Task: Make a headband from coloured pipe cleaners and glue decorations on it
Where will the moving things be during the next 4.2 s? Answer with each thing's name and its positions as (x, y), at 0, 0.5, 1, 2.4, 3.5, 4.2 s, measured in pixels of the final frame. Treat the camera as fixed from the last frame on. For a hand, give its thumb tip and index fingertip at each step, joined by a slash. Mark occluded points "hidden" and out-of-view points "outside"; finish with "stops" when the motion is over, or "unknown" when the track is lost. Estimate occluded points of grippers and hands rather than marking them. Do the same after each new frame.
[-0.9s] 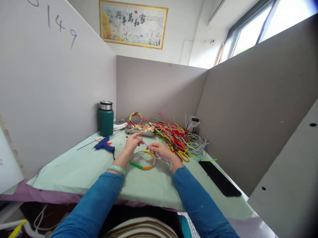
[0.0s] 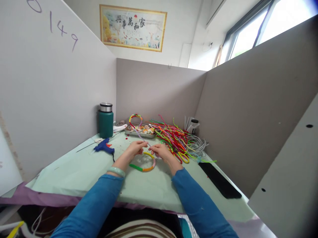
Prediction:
lilac pipe cleaner: (145, 143) (135, 136) (136, 133) (136, 144) (131, 149) (131, 150)
left hand: (149, 143)/(148, 145) (141, 137)/(141, 141) (148, 143)/(146, 146) (147, 146)/(148, 147) stops

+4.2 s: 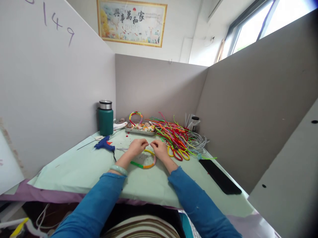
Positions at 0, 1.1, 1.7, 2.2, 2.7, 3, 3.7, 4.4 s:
lilac pipe cleaner: (131, 147) (135, 146) (149, 139) (148, 140) (148, 140) (150, 141) (156, 135) (152, 136)
left hand: (147, 144)/(147, 146) (146, 143)/(146, 144) (142, 142)/(143, 136) (141, 150)/(141, 150) (141, 150)/(144, 148) (142, 149)/(145, 148) (148, 145)/(149, 148) (151, 147)/(148, 150)
right hand: (152, 144)/(150, 145) (152, 146)/(151, 148) (162, 143)/(161, 145) (143, 152)/(143, 152) (166, 140)/(165, 134) (158, 149)/(159, 150) (157, 139)/(156, 139) (151, 142)/(151, 144)

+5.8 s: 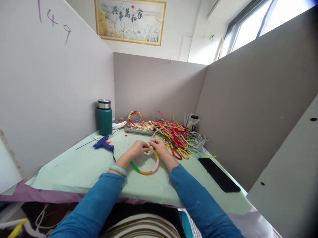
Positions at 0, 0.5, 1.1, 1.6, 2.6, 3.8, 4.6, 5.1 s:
headband partly wrapped in green, orange, pink and yellow: (146, 161) (148, 158) (146, 151) (145, 154) (145, 155) (145, 157) (143, 158) (143, 158)
lilac pipe cleaner: (154, 135) (158, 142) (157, 141) (160, 141) (150, 147) (146, 151) (149, 150) (151, 149)
left hand: (149, 149)/(149, 151) (151, 145)/(152, 145) (144, 139)/(145, 141) (147, 142)/(148, 144) (148, 143)/(146, 142) (147, 146)/(147, 143) (145, 143)/(144, 145) (145, 141)/(143, 147)
right hand: (149, 142)/(151, 144) (150, 143)/(152, 145) (156, 136)/(156, 140) (147, 145)/(147, 145) (149, 143)/(147, 142) (150, 144)/(149, 144) (148, 145)/(147, 146) (146, 146)/(148, 148)

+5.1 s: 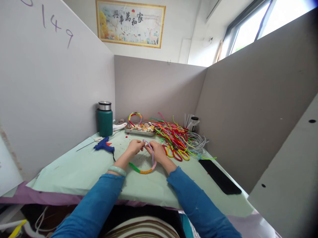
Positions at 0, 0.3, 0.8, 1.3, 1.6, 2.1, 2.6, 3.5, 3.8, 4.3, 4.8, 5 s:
lilac pipe cleaner: (152, 151) (138, 132) (147, 137) (139, 137) (141, 147) (139, 146) (142, 149) (137, 137) (131, 134) (130, 140) (128, 148) (139, 153)
left hand: (145, 143)/(143, 148) (143, 141)/(143, 147) (147, 146)/(150, 144) (147, 145)/(148, 146) (148, 145)/(148, 148) (147, 147)/(147, 148) (148, 145)/(147, 148) (147, 143)/(145, 148) (146, 143)/(144, 150) (147, 145)/(150, 143) (148, 146)/(148, 147) (148, 145)/(148, 148)
right hand: (147, 147)/(148, 149) (146, 149)/(146, 150) (150, 145)/(150, 147) (152, 143)/(150, 146) (150, 145)/(148, 145) (150, 145)/(147, 145) (151, 145)/(148, 145) (150, 146)/(147, 146) (149, 147)/(148, 147) (151, 144)/(151, 146) stops

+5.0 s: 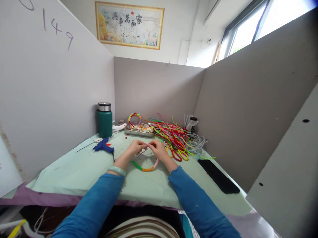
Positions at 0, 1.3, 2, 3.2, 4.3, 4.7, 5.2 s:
lilac pipe cleaner: (139, 153) (138, 152) (142, 153) (143, 148) (135, 152) (143, 150) (142, 152)

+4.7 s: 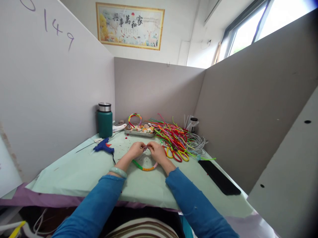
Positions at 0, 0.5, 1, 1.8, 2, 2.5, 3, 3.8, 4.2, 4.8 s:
lilac pipe cleaner: (143, 151) (142, 152) (143, 152) (139, 140) (140, 142) (139, 137) (132, 144) (140, 153) (139, 157) (142, 155)

